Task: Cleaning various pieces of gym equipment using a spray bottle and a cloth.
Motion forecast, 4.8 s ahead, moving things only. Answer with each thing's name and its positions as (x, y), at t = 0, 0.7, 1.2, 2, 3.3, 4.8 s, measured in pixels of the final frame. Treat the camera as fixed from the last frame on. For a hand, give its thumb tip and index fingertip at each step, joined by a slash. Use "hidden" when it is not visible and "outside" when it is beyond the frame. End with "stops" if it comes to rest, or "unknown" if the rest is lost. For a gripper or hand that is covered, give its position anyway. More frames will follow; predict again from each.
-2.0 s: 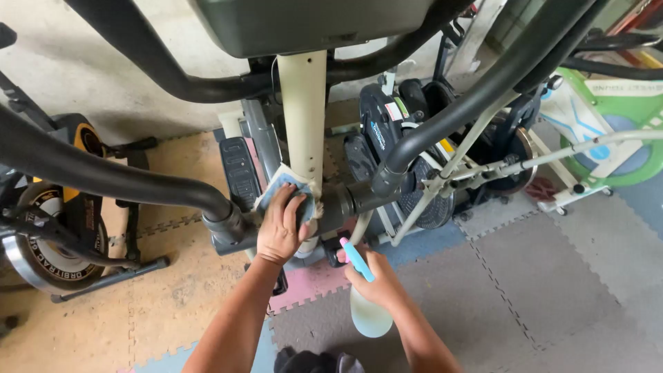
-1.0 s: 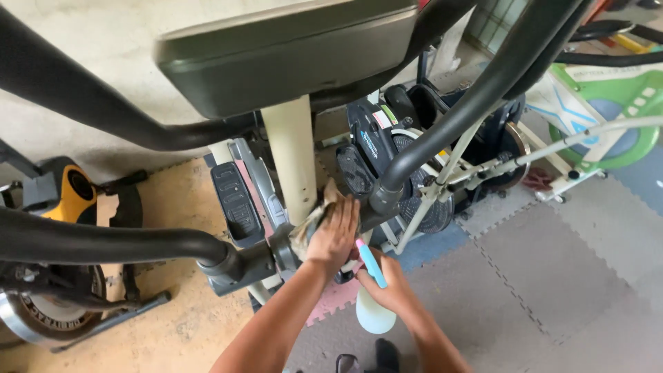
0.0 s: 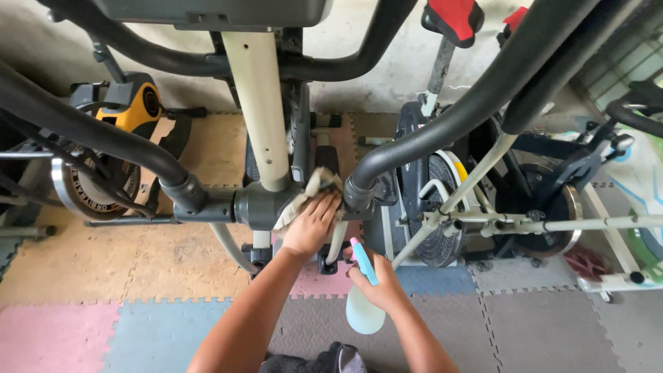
spray bottle with blue and pink trigger: (364, 304) (374, 291) (372, 295) (326, 326) (316, 263) (329, 267)
round beige and dark blue cleaning cloth: (311, 195) (293, 198) (300, 188) (281, 211) (256, 196) (265, 155)
left hand: (334, 219)/(336, 195) (329, 226)/(329, 192) (337, 234)/(338, 205) (275, 227)/(298, 209) (266, 199)/(253, 185) (280, 178)/(284, 148)
right hand: (351, 269)/(349, 252) (361, 259)/(358, 246) (359, 263)/(357, 248) (324, 287)/(329, 270) (303, 237)/(306, 222) (310, 242)/(307, 226)

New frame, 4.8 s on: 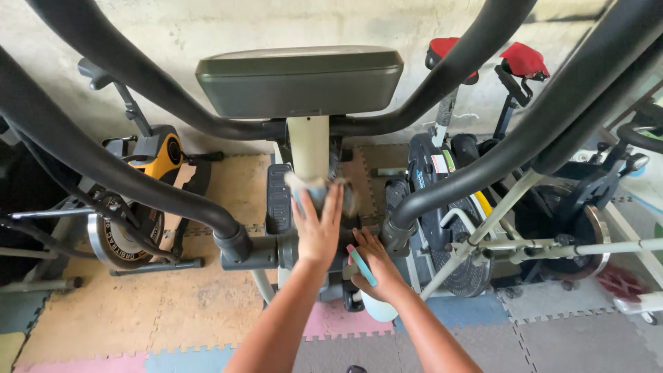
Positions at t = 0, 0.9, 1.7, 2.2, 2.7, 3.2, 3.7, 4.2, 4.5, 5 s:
spray bottle with blue and pink trigger: (377, 301) (375, 294) (376, 298) (374, 296) (374, 300) (377, 299) (339, 308) outside (296, 360) (312, 318)
round beige and dark blue cleaning cloth: (317, 194) (316, 121) (315, 231) (275, 145) (314, 153) (313, 200) (307, 282) (292, 281) (287, 300) (334, 270)
left hand: (329, 214)/(336, 187) (344, 141)/(349, 109) (332, 250)/(338, 233) (252, 143)/(244, 129) (329, 166)/(295, 147) (323, 206)/(300, 187) (295, 287)/(304, 267) (284, 280)/(292, 274) (268, 291)/(273, 268) (323, 344)/(321, 308)
right hand: (356, 276)/(353, 260) (357, 270)/(357, 257) (357, 272)/(354, 247) (356, 272)/(358, 260) (356, 273)/(357, 261) (361, 271)/(359, 254) (338, 289)/(345, 250) (275, 352)/(271, 311) (294, 328)/(296, 292) (288, 317)/(312, 277)

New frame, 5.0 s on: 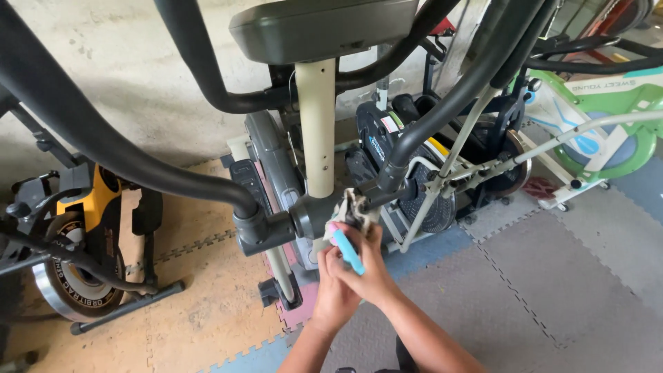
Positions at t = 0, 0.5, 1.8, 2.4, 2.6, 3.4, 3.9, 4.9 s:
spray bottle with blue and pink trigger: (349, 259) (373, 265) (327, 252) (328, 254) (330, 255) (331, 251) (332, 252) (336, 247)
round beige and dark blue cleaning cloth: (352, 213) (390, 211) (438, 81) (412, 129) (391, 158) (406, 100) (370, 159) (375, 156)
left hand: (362, 281)/(352, 249) (377, 242)/(364, 224) (335, 223)/(337, 202) (337, 227)/(342, 210) (338, 226)/(339, 207) (336, 224)/(340, 208) (337, 224)/(339, 207) (341, 220)/(343, 208)
right hand: (331, 264)/(338, 224) (398, 220)/(392, 183) (450, 92)/(456, 65) (375, 164)/(381, 139) (381, 193)/(370, 173) (396, 126)/(401, 102) (368, 183)/(367, 164) (403, 148)/(389, 145)

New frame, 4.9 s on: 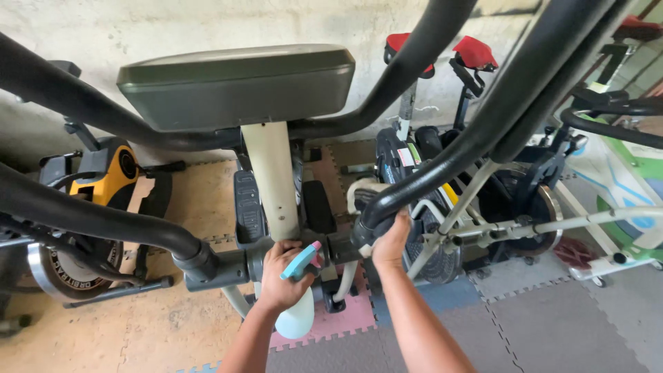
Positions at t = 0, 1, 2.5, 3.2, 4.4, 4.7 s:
spray bottle with blue and pink trigger: (295, 308) (294, 315) (378, 270) (375, 275) (384, 274) (385, 274)
round beige and dark blue cleaning cloth: (371, 207) (387, 243) (422, 183) (519, 138) (501, 132) (560, 41)
left hand: (309, 277)/(315, 264) (309, 281)/(315, 267) (400, 238)/(404, 230) (399, 244)/(411, 237) (401, 239)/(410, 229) (401, 238)/(412, 231)
right hand: (402, 207)/(390, 197) (394, 245)/(384, 240) (409, 183)/(403, 182) (431, 173)/(516, 125) (448, 170)/(468, 124) (491, 96)/(523, 43)

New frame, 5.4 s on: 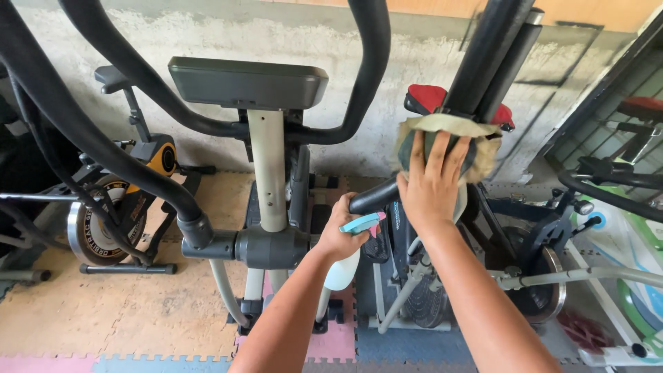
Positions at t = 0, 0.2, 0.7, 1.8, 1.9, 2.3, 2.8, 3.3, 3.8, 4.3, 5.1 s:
spray bottle with blue and pink trigger: (343, 264) (340, 265) (336, 262) (377, 239) (374, 242) (375, 237) (375, 239) (375, 236) (374, 241) (379, 233) (362, 240)
round beige and dark blue cleaning cloth: (448, 146) (470, 87) (484, 77) (494, 78) (482, 125) (463, 174) (475, 145) (462, 185) (474, 147) (458, 181) (406, 224)
left hand: (364, 232)/(368, 208) (362, 235)/(373, 231) (359, 234)/(369, 229) (406, 214)/(413, 205) (406, 215)/(413, 205) (402, 211)/(412, 206) (396, 212)/(405, 204) (397, 211)/(410, 208) (398, 213)/(407, 202) (399, 209)/(410, 202) (385, 217)/(399, 210)
right hand: (402, 172)/(419, 130) (418, 124)/(439, 81) (428, 113)/(440, 86) (460, 103)/(524, 66) (460, 130)/(504, 110) (465, 177)/(458, 171) (481, 152)/(467, 148) (463, 187)/(460, 183) (478, 153)/(460, 145) (463, 184)/(459, 170) (422, 207)/(408, 206)

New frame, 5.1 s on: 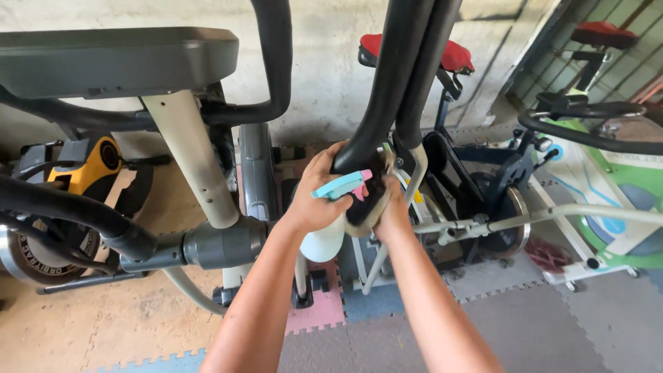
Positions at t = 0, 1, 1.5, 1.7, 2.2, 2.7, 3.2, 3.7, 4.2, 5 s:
spray bottle with blue and pink trigger: (324, 231) (299, 253) (249, 287) (240, 298) (241, 279) (250, 277) (270, 286) (269, 287) (263, 291) (255, 288)
round beige and dark blue cleaning cloth: (373, 197) (320, 181) (334, 223) (318, 221) (329, 229) (311, 211) (333, 219) (324, 254) (309, 226) (333, 264)
left hand: (347, 199)/(361, 190) (319, 222)/(335, 176) (267, 258)/(282, 248) (273, 270)/(283, 256) (280, 265)/(287, 253) (286, 263)/(290, 254) (289, 261)/(292, 253) (289, 263)/(295, 248) stops
right hand: (388, 176)/(373, 177) (351, 200)/(334, 192) (328, 219)/(334, 214) (306, 227)/(327, 204) (326, 251)/(333, 225) (324, 220)/(321, 220) (331, 228)/(321, 207) (330, 271)/(322, 255) (314, 245)/(307, 214) (340, 275)/(322, 260)

